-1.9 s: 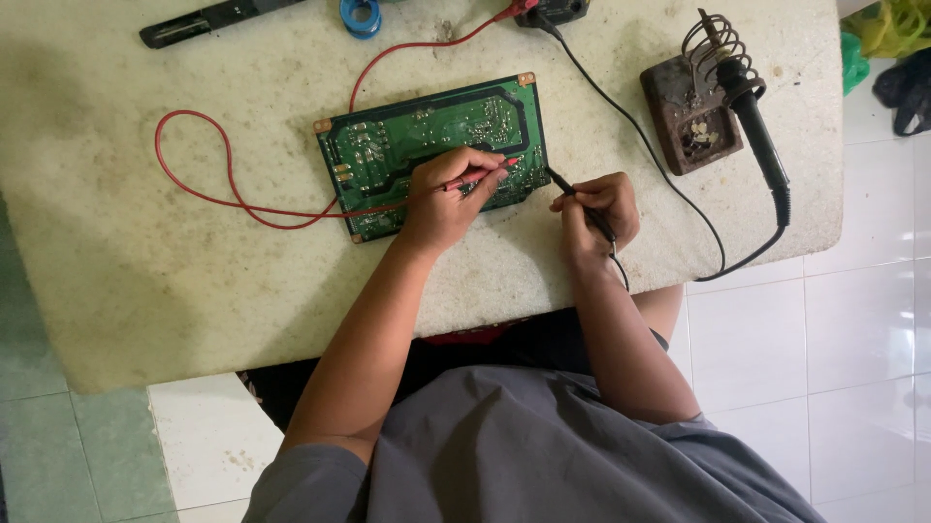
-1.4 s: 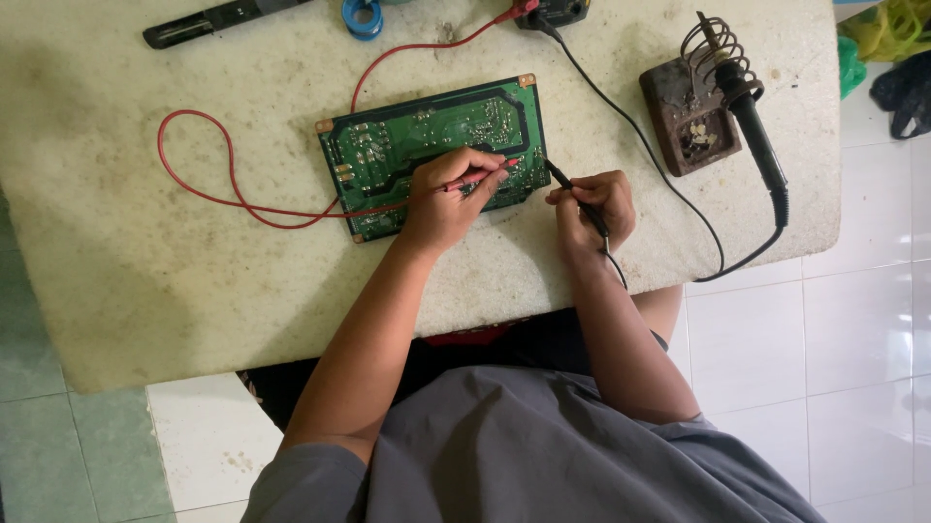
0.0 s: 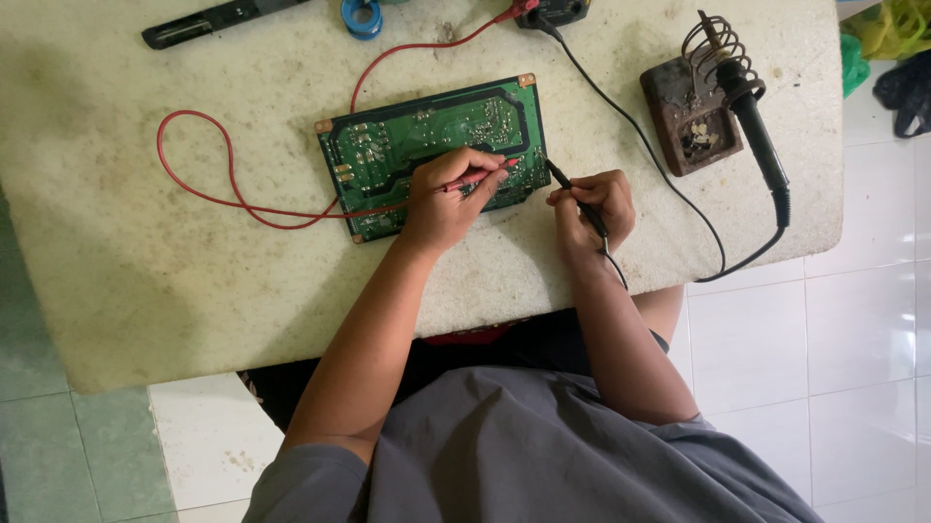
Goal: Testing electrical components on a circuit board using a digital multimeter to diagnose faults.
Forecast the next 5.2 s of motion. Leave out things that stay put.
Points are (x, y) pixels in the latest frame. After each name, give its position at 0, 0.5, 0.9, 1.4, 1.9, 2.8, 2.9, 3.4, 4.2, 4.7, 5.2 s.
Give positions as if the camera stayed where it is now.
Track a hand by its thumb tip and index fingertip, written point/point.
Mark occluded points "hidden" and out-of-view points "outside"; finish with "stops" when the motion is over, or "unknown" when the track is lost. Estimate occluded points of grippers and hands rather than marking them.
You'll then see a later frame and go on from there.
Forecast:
black multimeter probe: (577, 196) (577, 196) (577, 196) (578, 196) (605, 165) (592, 174) stops
right hand: (573, 194)/(575, 204) (573, 193)/(576, 203) (574, 193)/(577, 205) (573, 194)/(577, 205) (592, 165)/(609, 165) (584, 176)/(595, 180) stops

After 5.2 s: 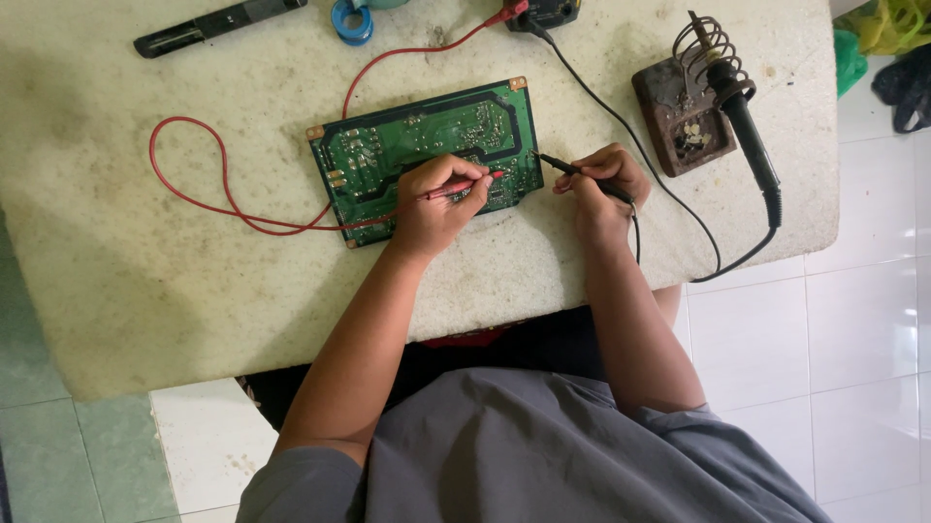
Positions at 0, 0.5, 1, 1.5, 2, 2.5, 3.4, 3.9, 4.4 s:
red multimeter probe: (463, 185) (463, 185) (464, 185) (464, 184) (453, 182) (397, 193) (269, 213) (421, 229) (457, 242)
black multimeter probe: (586, 177) (586, 178) (586, 178) (586, 177) (609, 161) (613, 159) (610, 159) (566, 231) (551, 246)
left hand: (491, 174)/(481, 180) (489, 175)/(481, 179) (488, 175)/(482, 180) (489, 174)/(481, 179) (480, 175)/(471, 173) (421, 185)/(408, 184) (287, 198)/(279, 202) (446, 229)/(434, 222) (487, 234)/(480, 232)
right hand: (576, 175)/(587, 182) (578, 176)/(589, 181) (577, 177)/(588, 182) (577, 176)/(589, 180) (605, 165)/(618, 165) (613, 167)/(622, 161) (624, 161)/(623, 163) (559, 230)/(570, 240) (545, 240)/(550, 251)

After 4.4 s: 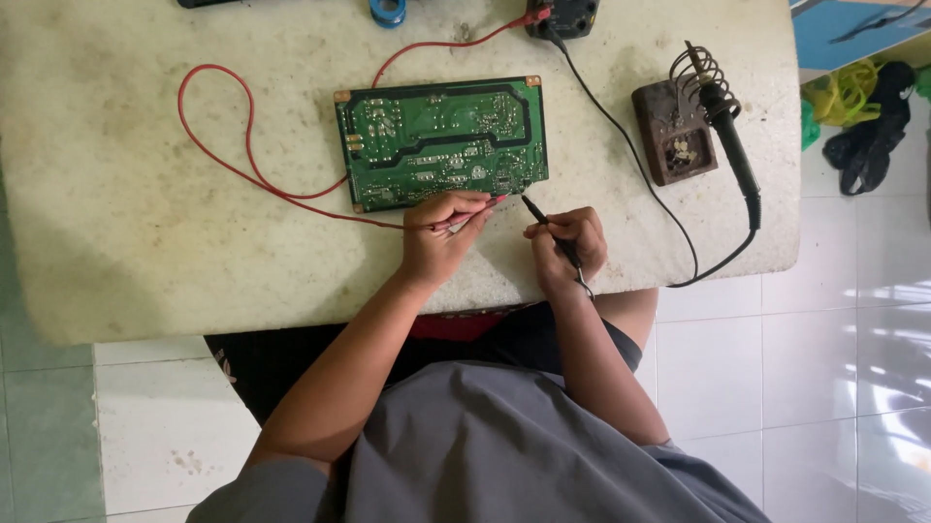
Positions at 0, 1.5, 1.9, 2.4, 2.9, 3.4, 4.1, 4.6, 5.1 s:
left hand: (496, 210)/(490, 206) (498, 205)/(497, 206) (499, 203)/(497, 206) (500, 204)/(496, 206) (476, 205)/(473, 202) (479, 203)/(478, 203) (479, 202)/(476, 202) stops

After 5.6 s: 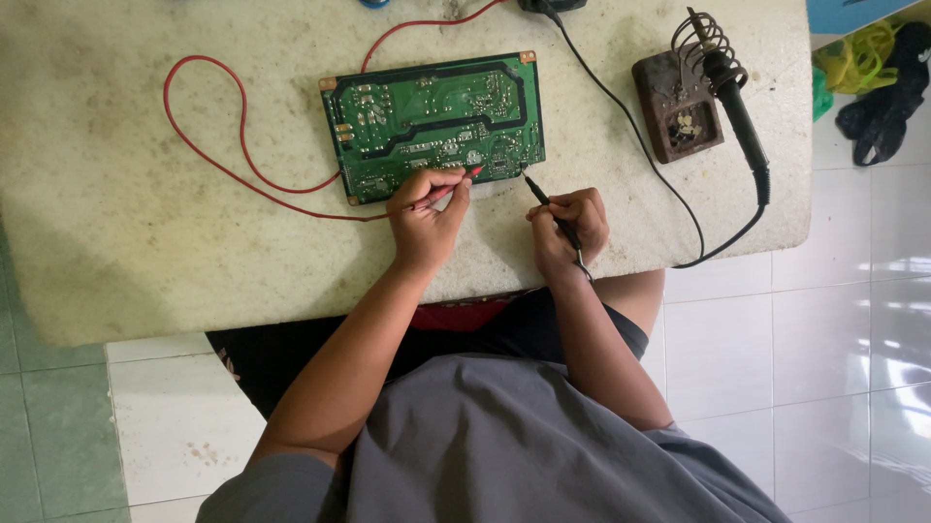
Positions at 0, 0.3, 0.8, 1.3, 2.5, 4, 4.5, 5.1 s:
black multimeter probe: (553, 211) (553, 211) (553, 211) (550, 208) (547, 206) (565, 201) (578, 175) (571, 174)
right hand: (550, 207)/(554, 219) (550, 209)/(552, 220) (550, 206)/(554, 218) (543, 202)/(547, 213) (536, 199)/(543, 207) (556, 197)/(563, 205) (566, 175)/(581, 182) (563, 176)/(574, 185)

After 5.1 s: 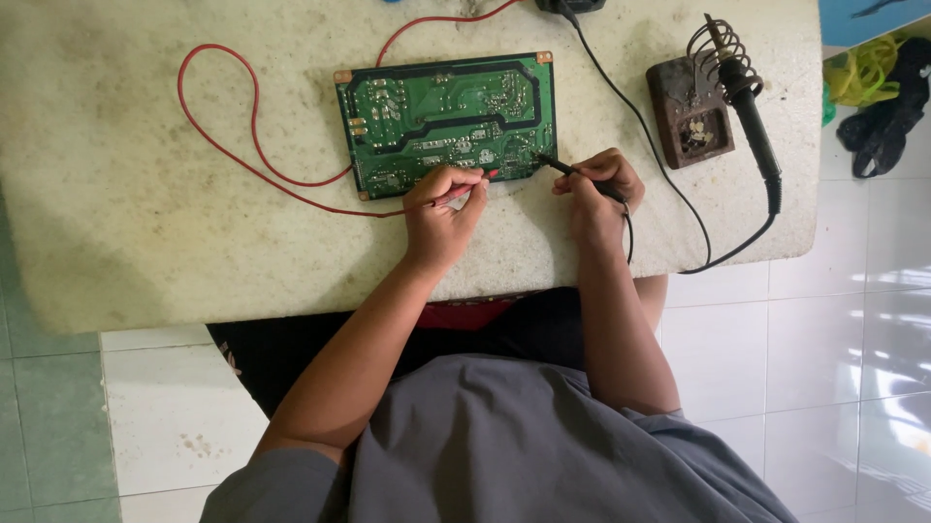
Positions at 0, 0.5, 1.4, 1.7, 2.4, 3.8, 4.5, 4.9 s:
red multimeter probe: (461, 189) (461, 189) (445, 182) stops
left hand: (484, 180)/(483, 183) (484, 181)/(480, 183) (467, 171)/(462, 171) stops

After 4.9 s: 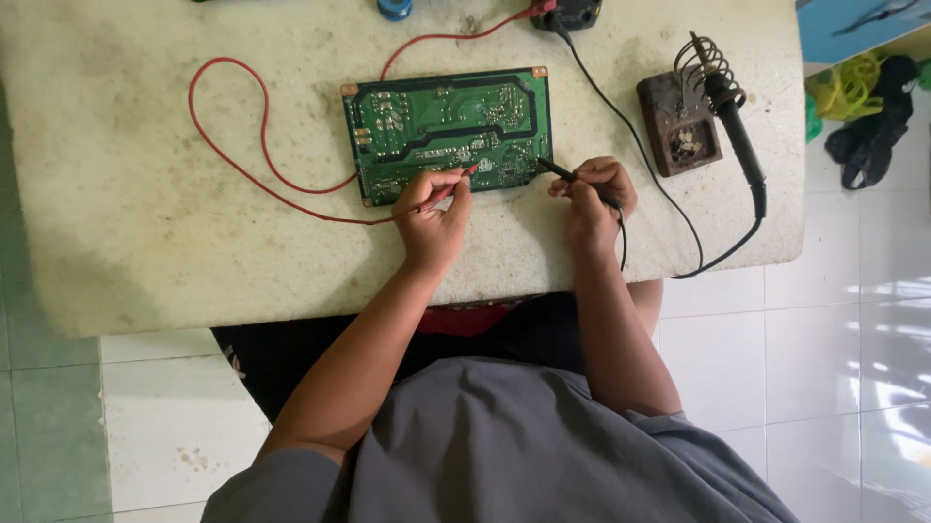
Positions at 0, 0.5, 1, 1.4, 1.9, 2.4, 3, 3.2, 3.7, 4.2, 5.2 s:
red multimeter probe: (447, 190) (446, 189) (445, 189) (439, 190) (437, 190) (438, 189) (438, 190) (437, 191) (438, 189) (437, 189) (426, 192)
black multimeter probe: (579, 182) (530, 200) stops
left hand: (465, 179)/(463, 179) (464, 178)/(462, 179) (464, 177)/(462, 179) (459, 178)/(458, 178) (458, 177)/(455, 179) (458, 177)/(453, 179) (457, 176)/(454, 180) (459, 176)/(454, 180) (458, 175)/(455, 179) (458, 176)/(455, 180) (446, 175)/(442, 178)
right hand: (574, 181)/(582, 185) (523, 197)/(534, 205) stops

